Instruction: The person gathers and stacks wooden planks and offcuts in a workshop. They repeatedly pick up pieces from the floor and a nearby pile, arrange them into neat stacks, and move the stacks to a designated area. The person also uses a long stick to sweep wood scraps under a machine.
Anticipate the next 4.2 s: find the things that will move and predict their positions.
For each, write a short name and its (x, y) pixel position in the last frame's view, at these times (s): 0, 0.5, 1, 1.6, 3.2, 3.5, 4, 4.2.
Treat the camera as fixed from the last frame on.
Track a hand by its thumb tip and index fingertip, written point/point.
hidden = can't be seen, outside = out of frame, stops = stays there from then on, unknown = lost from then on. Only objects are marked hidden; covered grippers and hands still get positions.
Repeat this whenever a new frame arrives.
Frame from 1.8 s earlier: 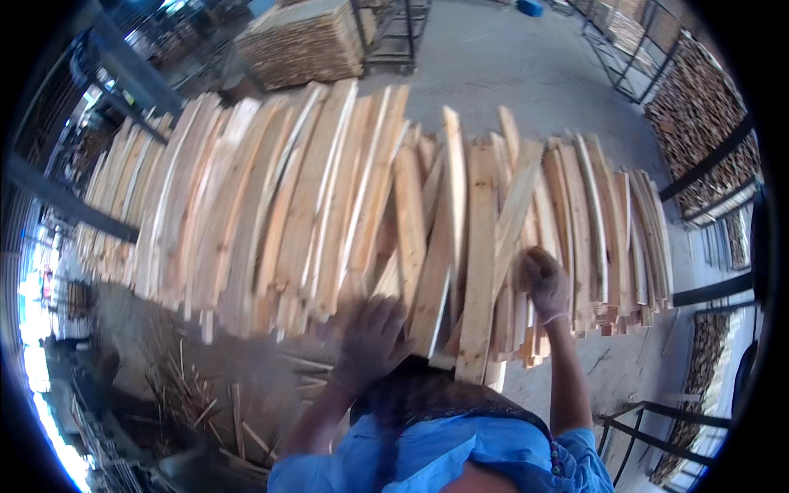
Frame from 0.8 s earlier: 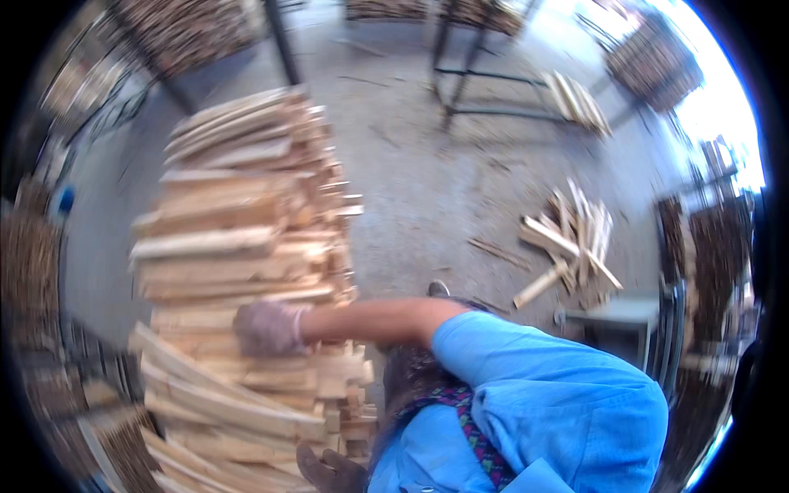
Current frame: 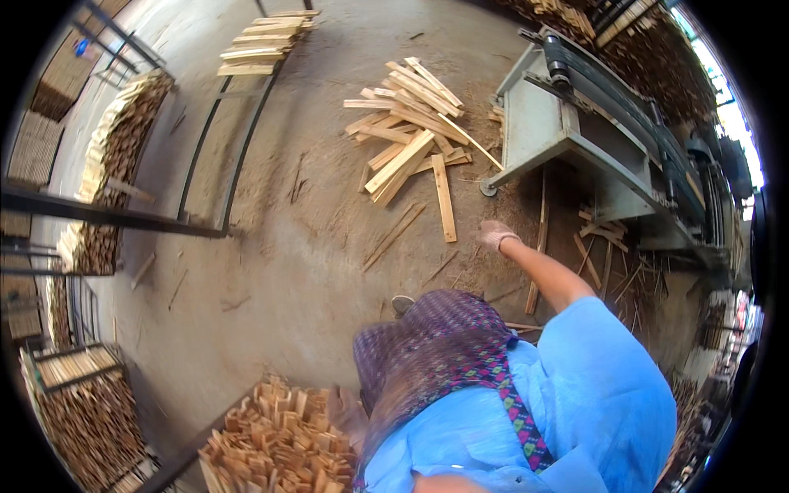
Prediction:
bundle of short wooden planks: (401, 154) (401, 154) (401, 154) (401, 154) (387, 142) (380, 142) (383, 147) (390, 142)
left hand: (343, 390)/(338, 384) (298, 269)/(295, 269) (293, 185)/(288, 189) (388, 163)/(381, 150) (377, 109)/(369, 103) (374, 113)/(367, 118) (370, 116)/(367, 128) (378, 123)/(375, 136)
right hand: (473, 238)/(477, 234) (468, 263)/(476, 268) (456, 221)/(464, 229) (447, 210)/(462, 211) (400, 160)/(396, 170) (388, 156)/(385, 166) (392, 163)/(385, 165) (399, 159)/(394, 164)

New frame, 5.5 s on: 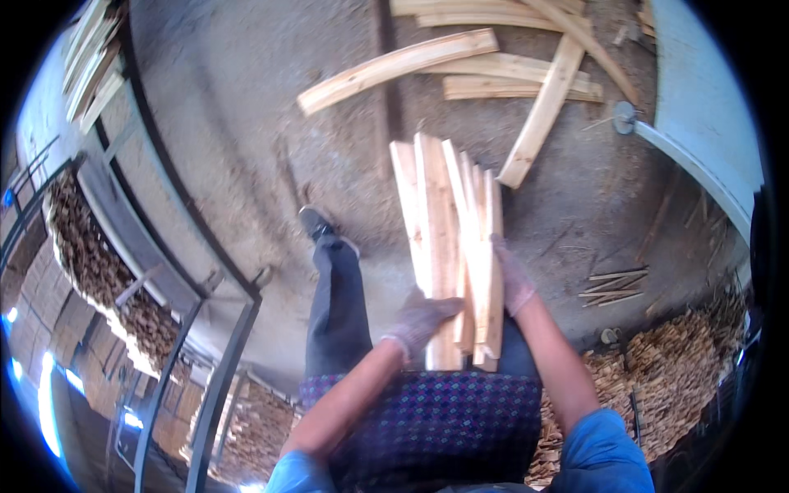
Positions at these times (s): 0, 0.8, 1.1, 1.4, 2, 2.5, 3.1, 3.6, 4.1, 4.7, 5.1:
bundle of short wooden planks: (450, 246) (224, 279) (216, 283) (224, 282) (222, 276) (212, 280) (222, 289) stops
small bunch of pale planks: (401, 68) (401, 68) (401, 68) (401, 68) (401, 68) (401, 68) (401, 68) (484, 88) (436, 97) (329, 154) (191, 250)
left hand: (464, 304)/(452, 295) (250, 334)/(258, 317) (241, 311)/(247, 304) (259, 312)/(268, 310) (222, 286)/(218, 297) (227, 276)/(217, 284) (328, 299)/(316, 275) (433, 158)/(423, 118) (358, 100)/(348, 61) (346, 237)/(344, 226) (207, 269)/(223, 261)
right hand: (494, 239)/(476, 240) (199, 291)/(218, 278) (189, 305)/(204, 290) (200, 301)/(203, 278) (193, 271)/(200, 249) (201, 284)/(197, 258) (444, 220)/(471, 209) (520, 134)/(534, 139) (418, 125)/(416, 129) (364, 206)/(374, 192) (190, 252)/(196, 243)

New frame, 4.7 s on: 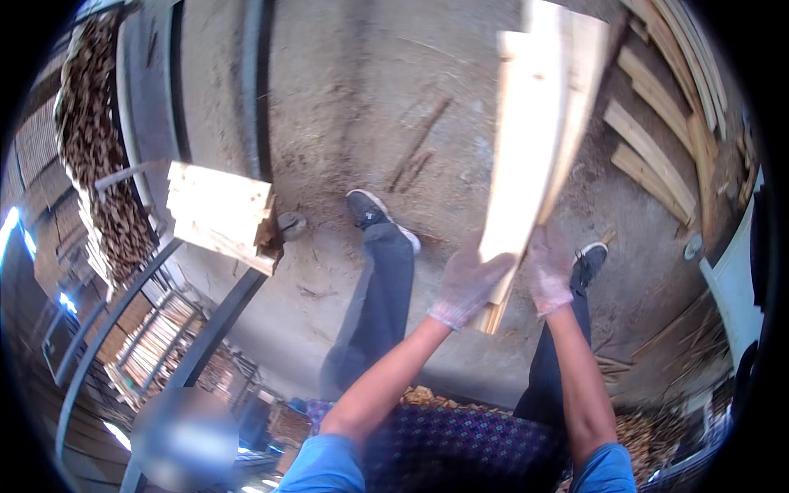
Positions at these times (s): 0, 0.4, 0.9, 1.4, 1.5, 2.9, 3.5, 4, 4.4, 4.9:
small bunch of pale planks: (536, 154) (230, 165) (204, 159) stops
bundle of narrow wooden planks: (684, 55) (684, 55) (684, 55) (684, 55) (684, 55) (685, 36) (655, 23) (662, 16) hidden hidden
left hand: (511, 255)/(489, 234) (255, 200)/(275, 197) (277, 243)/(280, 226) (279, 288)/(277, 274) (261, 271)/(258, 254) unknown
right hand: (529, 226)/(534, 214) (241, 167)/(252, 158) (315, 201)/(322, 172) (487, 195)/(498, 201) (505, 191)/(505, 202) (674, 70)/(636, 67) (676, 32)/(652, 38) unknown

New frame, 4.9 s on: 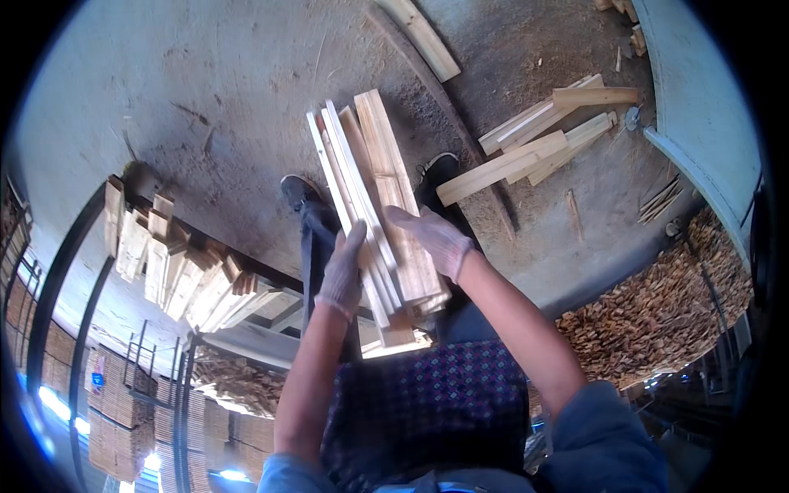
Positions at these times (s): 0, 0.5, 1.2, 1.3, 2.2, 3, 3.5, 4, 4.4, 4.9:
bundle of narrow wooden planks: (376, 210) (367, 211) (198, 308) (185, 312) (151, 259) stops
wide grained wooden plank: hidden hidden hidden hidden hidden (196, 213) (205, 224) (215, 238) (225, 250) (193, 246)
tan wooden plank: (113, 216) (113, 216) (113, 216) (113, 216) (113, 216) (112, 211) (114, 207) (116, 229) (111, 244) (118, 244)
left hand: (357, 226)/(367, 224) (353, 247)/(351, 229) (212, 351)/(224, 321) (190, 347)/(197, 319) (161, 281)/(171, 276) (135, 269)/(142, 258) (160, 320)/(142, 280) (156, 321)/(147, 284) (156, 324)/(156, 287) (119, 272)/(129, 267)
right hand: (390, 219)/(395, 221) (370, 240)/(390, 222) (195, 347)/(182, 303) (173, 340)/(156, 305) (136, 268)/(133, 260) (121, 192)/(95, 186) (123, 193)/(111, 174) (118, 212)/(111, 195) (110, 221)/(97, 219) (125, 164)/(126, 132)

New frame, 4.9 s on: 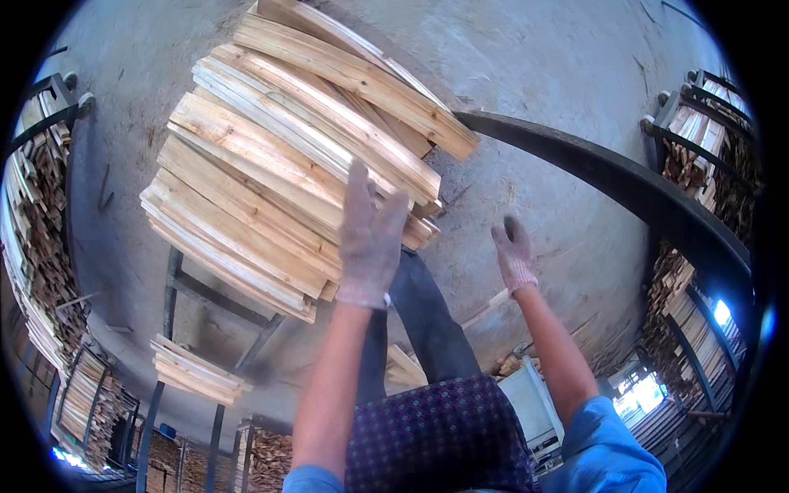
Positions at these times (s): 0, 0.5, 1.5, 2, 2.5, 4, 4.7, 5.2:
pale knotted plank: (491, 304) (491, 304) (491, 304) (491, 304) (493, 292) (406, 387) (402, 383) (420, 375)
left hand: (396, 193)/(361, 167) (409, 323)/(391, 300) (360, 353)/(353, 334) (450, 378)/(448, 360) (471, 377)/(473, 356) (407, 393)/(410, 381) (442, 365)/(454, 354) (445, 360)/(451, 349)
right hand: (494, 229)/(507, 218) (459, 332)/(464, 324) (378, 392)/(373, 387) (421, 380)/(414, 377) (457, 315)/(462, 318) (353, 373)/(344, 364) (398, 351)/(387, 349) (414, 345)/(408, 342)

